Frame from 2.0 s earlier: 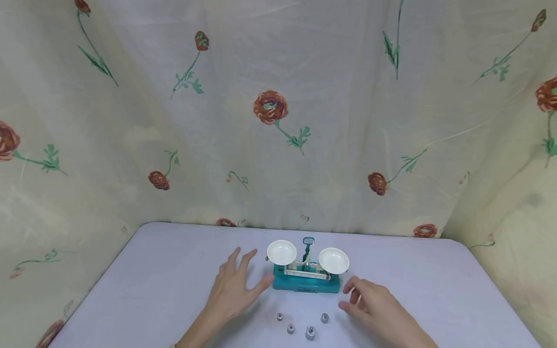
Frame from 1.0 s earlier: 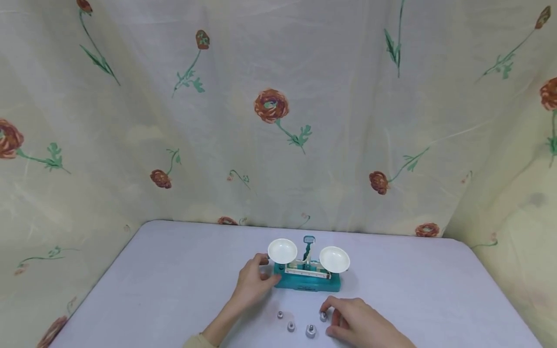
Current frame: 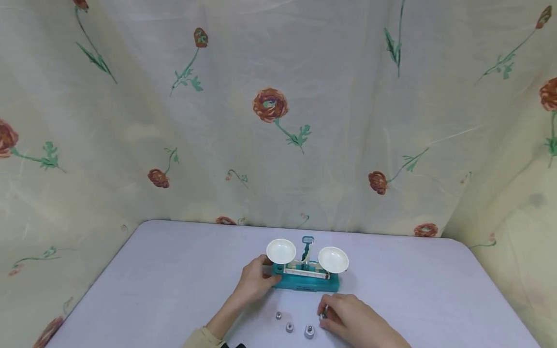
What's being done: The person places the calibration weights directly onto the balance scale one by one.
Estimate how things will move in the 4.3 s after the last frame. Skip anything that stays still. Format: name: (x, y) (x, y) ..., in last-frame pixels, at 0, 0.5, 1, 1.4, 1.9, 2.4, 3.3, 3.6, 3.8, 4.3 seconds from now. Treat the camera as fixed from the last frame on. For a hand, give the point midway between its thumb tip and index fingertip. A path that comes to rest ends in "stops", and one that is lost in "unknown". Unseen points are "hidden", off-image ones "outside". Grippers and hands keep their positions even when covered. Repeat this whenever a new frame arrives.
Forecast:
small metal calibration weight: (323, 315) (326, 310) (330, 290) (334, 279) (336, 265) (333, 255) (330, 255) (330, 255) (330, 255) hidden
right hand: (323, 311) (324, 306) (328, 286) (332, 275) (335, 262) (332, 251) (331, 251) (330, 250) (330, 249) (323, 256)

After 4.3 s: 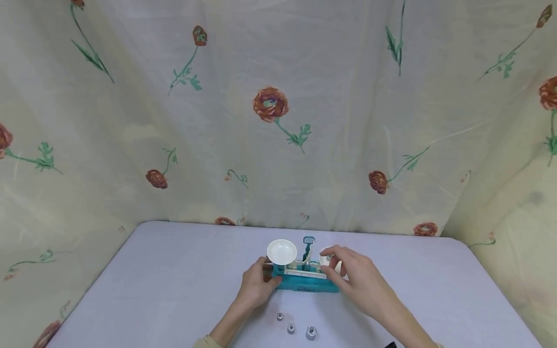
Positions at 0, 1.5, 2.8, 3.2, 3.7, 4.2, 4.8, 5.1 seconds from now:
large metal calibration weight: (311, 333) (311, 333) (311, 332) (312, 332) (311, 332) (311, 331) (321, 316) (324, 306)
right hand: (324, 257) (316, 319) (312, 324) (313, 324) (312, 324) (311, 323) (321, 312) (324, 302)

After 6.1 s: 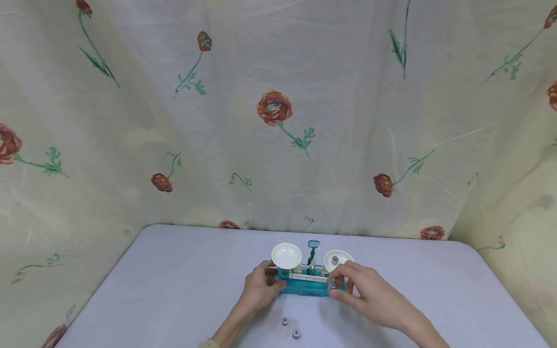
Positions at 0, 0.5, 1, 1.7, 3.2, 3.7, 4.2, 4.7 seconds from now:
large metal calibration weight: (333, 284) (336, 271) stops
right hand: (331, 280) (335, 268) (339, 262) (339, 261) (337, 262) (337, 259) (332, 266) (323, 277)

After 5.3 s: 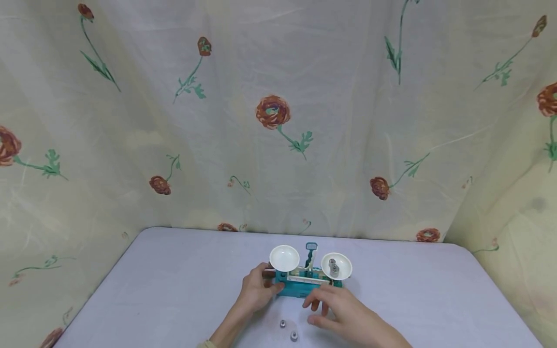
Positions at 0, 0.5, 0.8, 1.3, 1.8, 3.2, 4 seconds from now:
medium metal calibration weight: (294, 336) (294, 336) (294, 336) (295, 335) (294, 335) (298, 338) (307, 322)
right hand: (311, 305) (304, 317) (301, 322) (299, 327) (297, 328) (300, 329) (309, 316)

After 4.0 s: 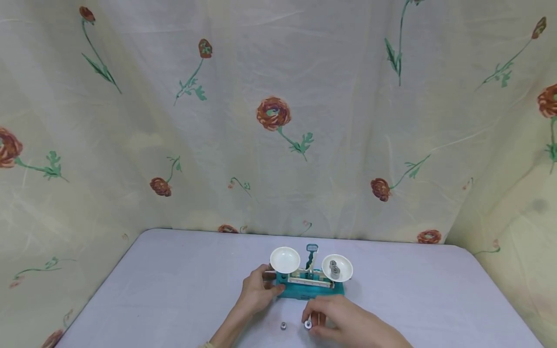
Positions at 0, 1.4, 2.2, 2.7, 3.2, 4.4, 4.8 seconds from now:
medium metal calibration weight: (308, 324) (324, 298) (328, 282) (332, 269) (334, 263) (341, 258) (342, 261)
right hand: (310, 318) (324, 293) (327, 277) (331, 263) (334, 258) (341, 253) (341, 255)

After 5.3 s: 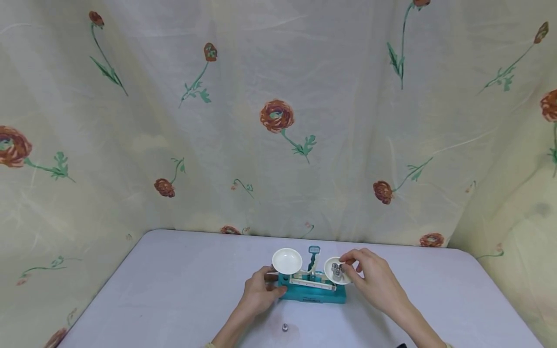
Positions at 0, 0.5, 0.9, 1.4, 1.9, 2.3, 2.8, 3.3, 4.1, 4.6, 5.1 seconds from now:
right hand: (344, 258) (344, 259) (339, 259) (325, 269) (317, 280) (307, 297) (301, 307) (294, 318) (290, 322) stops

